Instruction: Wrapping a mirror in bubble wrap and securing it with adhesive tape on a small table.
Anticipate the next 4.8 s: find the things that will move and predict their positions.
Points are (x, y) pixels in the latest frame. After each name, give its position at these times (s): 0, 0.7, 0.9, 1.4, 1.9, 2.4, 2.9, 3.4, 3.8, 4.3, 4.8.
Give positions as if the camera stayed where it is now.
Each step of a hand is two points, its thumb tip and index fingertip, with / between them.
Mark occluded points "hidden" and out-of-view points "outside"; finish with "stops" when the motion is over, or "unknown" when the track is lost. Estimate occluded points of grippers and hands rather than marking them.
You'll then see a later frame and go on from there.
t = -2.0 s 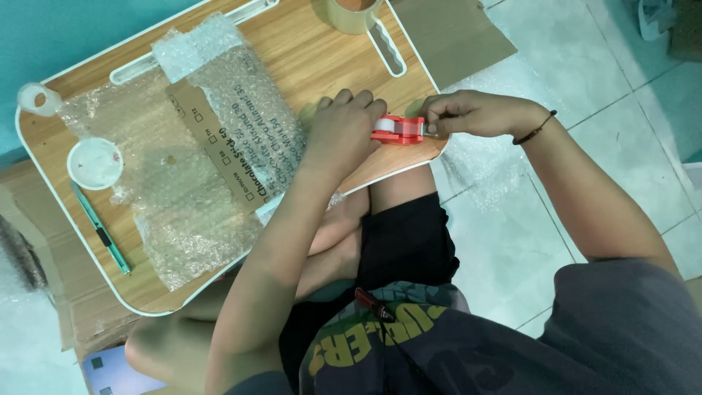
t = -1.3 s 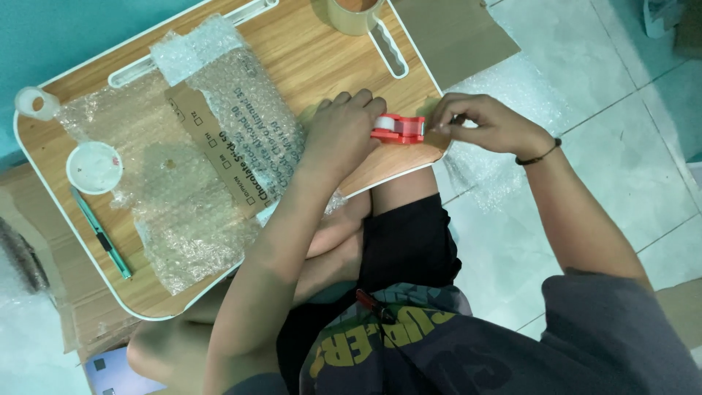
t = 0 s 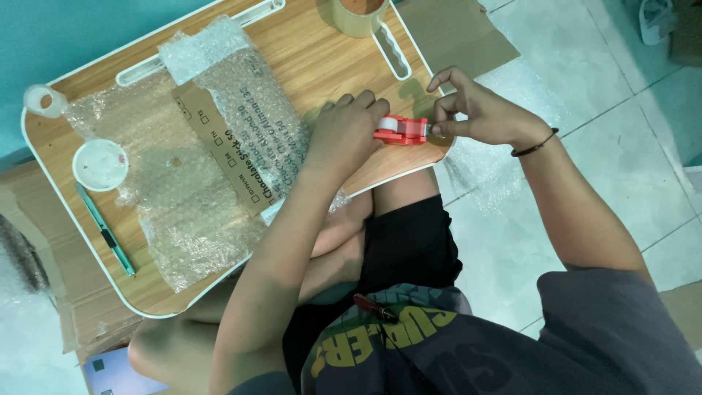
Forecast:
red tape dispenser: (400, 131) (394, 130) (394, 128) (425, 92) (404, 89) stops
piece of clear tape: hidden hidden hidden hidden hidden (309, 245) (269, 213) (251, 189) (251, 186) (256, 180) (258, 175)
piece of clear tape: hidden hidden hidden hidden hidden hidden (280, 149) (256, 126) (262, 115) (255, 133) hidden
left hand: (377, 137)/(379, 114) (373, 143)/(381, 108) (372, 140)/(382, 107) (390, 138)/(395, 77) (324, 193)/(321, 172) (300, 244)/(294, 240) (262, 223)/(255, 221) (241, 200)/(238, 197) (242, 195)/(238, 192) (254, 188)/(249, 188) (254, 186)/(249, 189)
right hand: (441, 132)/(430, 93) (425, 138)/(427, 106) (438, 138)/(451, 106) (425, 116)/(480, 80) (371, 174)/(399, 132) (320, 248)/(307, 208) (285, 211)/(276, 151) (269, 180)/(254, 129) (278, 162)/(260, 114) (280, 178)/(249, 136) (271, 172)/(244, 131)

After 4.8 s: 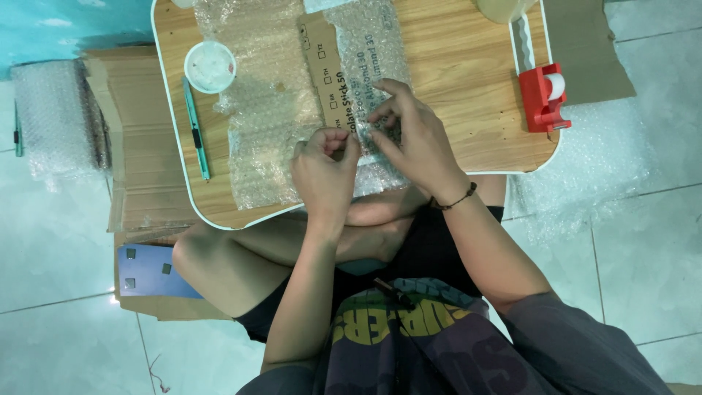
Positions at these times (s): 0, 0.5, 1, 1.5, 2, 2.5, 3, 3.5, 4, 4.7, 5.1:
piece of clear tape: hidden hidden hidden hidden (383, 95) (377, 133) (342, 116) (319, 13) stops
left hand: (353, 140)/(347, 141) (357, 139)/(345, 143) (352, 143)/(338, 141) (341, 145)/(320, 132) (330, 140)/(319, 133) (377, 139)/(382, 131) (325, 119)/(332, 129) (302, 32)/(310, 36) (315, 28)/(314, 34) (313, 30)/(309, 37) (317, 27)/(311, 42)
right hand: (376, 133)/(377, 84) (368, 137)/(365, 86) (366, 138)/(364, 88) (367, 137)/(364, 88) (376, 130)/(375, 103) (445, 134)/(371, 127) (384, 130)/(372, 109) (341, 54)/(333, 8) (340, 56)/(331, 7) (335, 20)/(333, 11) (333, 20)/outside

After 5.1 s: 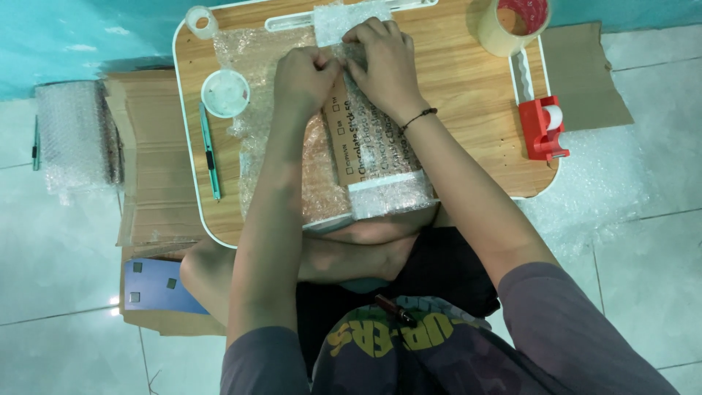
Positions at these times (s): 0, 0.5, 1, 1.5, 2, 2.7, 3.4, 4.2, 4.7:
cardboard-covered mirror in bubble wrap: (371, 111) (371, 111) (371, 111) (379, 123) (373, 121) (377, 127) (391, 131) (381, 111) (373, 114)
left hand: (335, 67)/(329, 80) (337, 76)/(318, 83) (268, 123)/(257, 118) (277, 162)/(273, 162) (489, 176)/(494, 148) (324, 41)/(328, 40) outside (401, 152)/(382, 85) (369, 166)/(393, 132)
right hand: (350, 61)/(349, 41) (379, 87)/(370, 56) (475, 181)/(469, 170) (422, 157)/(434, 119) (462, 156)/(445, 136) (430, 162)/(442, 123) (432, 171)/(437, 137) (451, 165)/(448, 139) (429, 146)/(427, 135)

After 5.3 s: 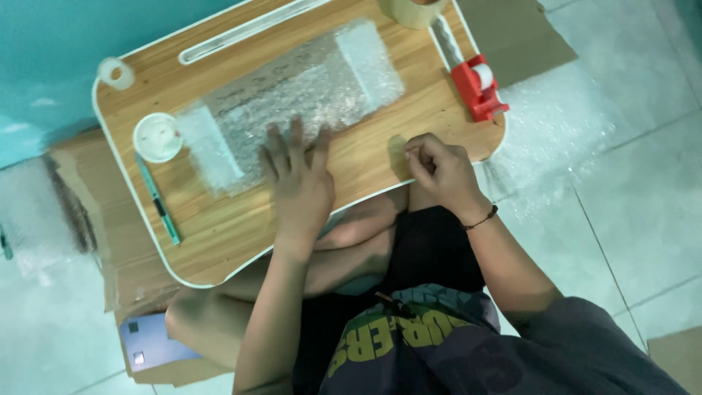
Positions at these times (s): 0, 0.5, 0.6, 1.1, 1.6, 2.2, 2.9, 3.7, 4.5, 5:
red tape dispenser: (478, 88) (478, 88) (484, 86) (429, 158) (417, 180) (407, 180) (415, 190) (459, 122) (467, 114) (466, 116)
left hand: (324, 167)/(328, 128) (335, 162)/(345, 117) (335, 168)/(346, 118) (419, 187)/(404, 126) (392, 191)/(409, 165) (394, 198)/(388, 170) (397, 216)/(391, 173) (429, 150)/(399, 92) (438, 123)/(465, 85) (441, 127)/(463, 94)
right hand: (413, 155)/(406, 153) (473, 125)/(525, 84) (472, 125)/(508, 90) (437, 186)/(444, 150) (431, 182)/(434, 193) (445, 188)/(452, 198) (444, 207)/(461, 211) (449, 151)/(507, 116) (499, 118)/(515, 82) (483, 121)/(507, 76)

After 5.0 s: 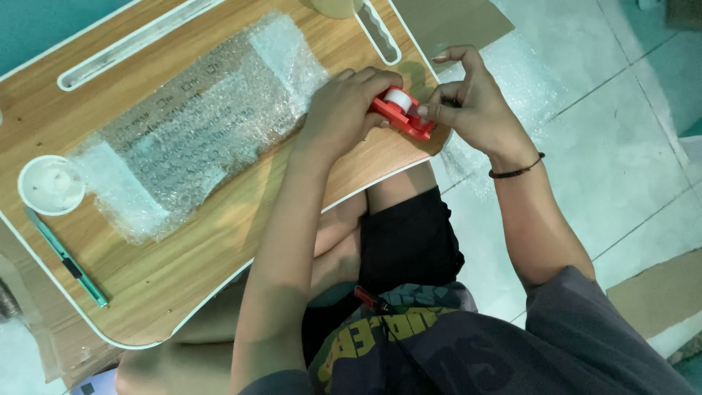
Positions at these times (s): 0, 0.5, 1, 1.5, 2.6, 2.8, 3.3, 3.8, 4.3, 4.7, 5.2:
red tape dispenser: (404, 112) (403, 110) (402, 110) (401, 110) (401, 108) (403, 93) (414, 69) stops
piece of clear tape: hidden hidden hidden hidden hidden hidden (405, 166) (314, 243) (285, 239) (250, 137) (237, 129)
piece of clear tape: hidden hidden hidden hidden hidden hidden hidden (336, 195) (339, 131) hidden hidden
left hand: (382, 121)/(398, 83) (379, 117)/(393, 81) (376, 118)/(392, 83) (375, 118)/(392, 82) (375, 115)/(394, 74) (381, 108)/(376, 46) (351, 273)/(358, 261) (320, 242)/(308, 220) (314, 247)/(294, 228) (250, 144)/(239, 137) (236, 133)/(239, 135)
right hand: (423, 110)/(439, 59) (449, 126)/(459, 80) (430, 131)/(449, 84) (429, 129)/(453, 90) (414, 147)/(496, 96) (407, 123)/(471, 76) (393, 153)/(427, 118) (322, 238)/(330, 197) (332, 176)/(336, 129) (297, 124)/(269, 91) (292, 130)/(273, 95)

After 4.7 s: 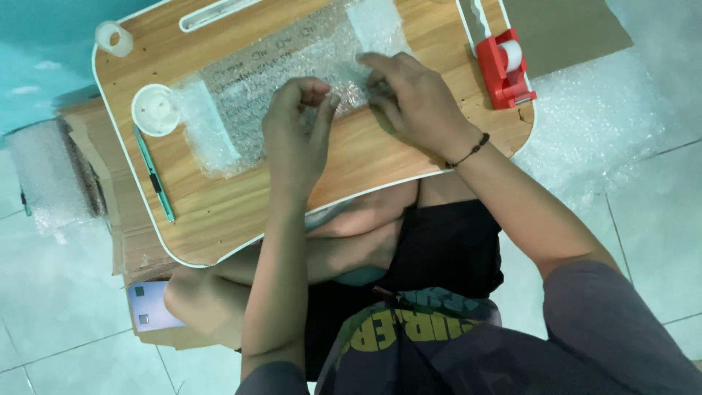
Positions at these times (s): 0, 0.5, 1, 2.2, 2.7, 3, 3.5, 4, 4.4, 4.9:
piece of clear tape: (333, 94) (323, 86) (365, 93) hidden hidden hidden hidden hidden hidden hidden
piece of clear tape: hidden hidden hidden (444, 57) (444, 52) (451, 47) (430, 35) hidden hidden hidden
left hand: (332, 101)/(325, 91) (321, 89)/(323, 92) (356, 110)/(361, 100) (350, 110)/(363, 79) (351, 107)/(359, 76) (350, 111)/(363, 79) (355, 112)/(363, 82) stops
right hand: (376, 97)/(363, 56) (369, 101)/(364, 61) (379, 99)/(368, 53) (405, 106)/(441, 57) (406, 99)/(442, 54) (405, 89)/(448, 48) (392, 84)/(429, 35) (388, 82)/(421, 34) (391, 81)/(425, 33) (388, 83)/(426, 42)

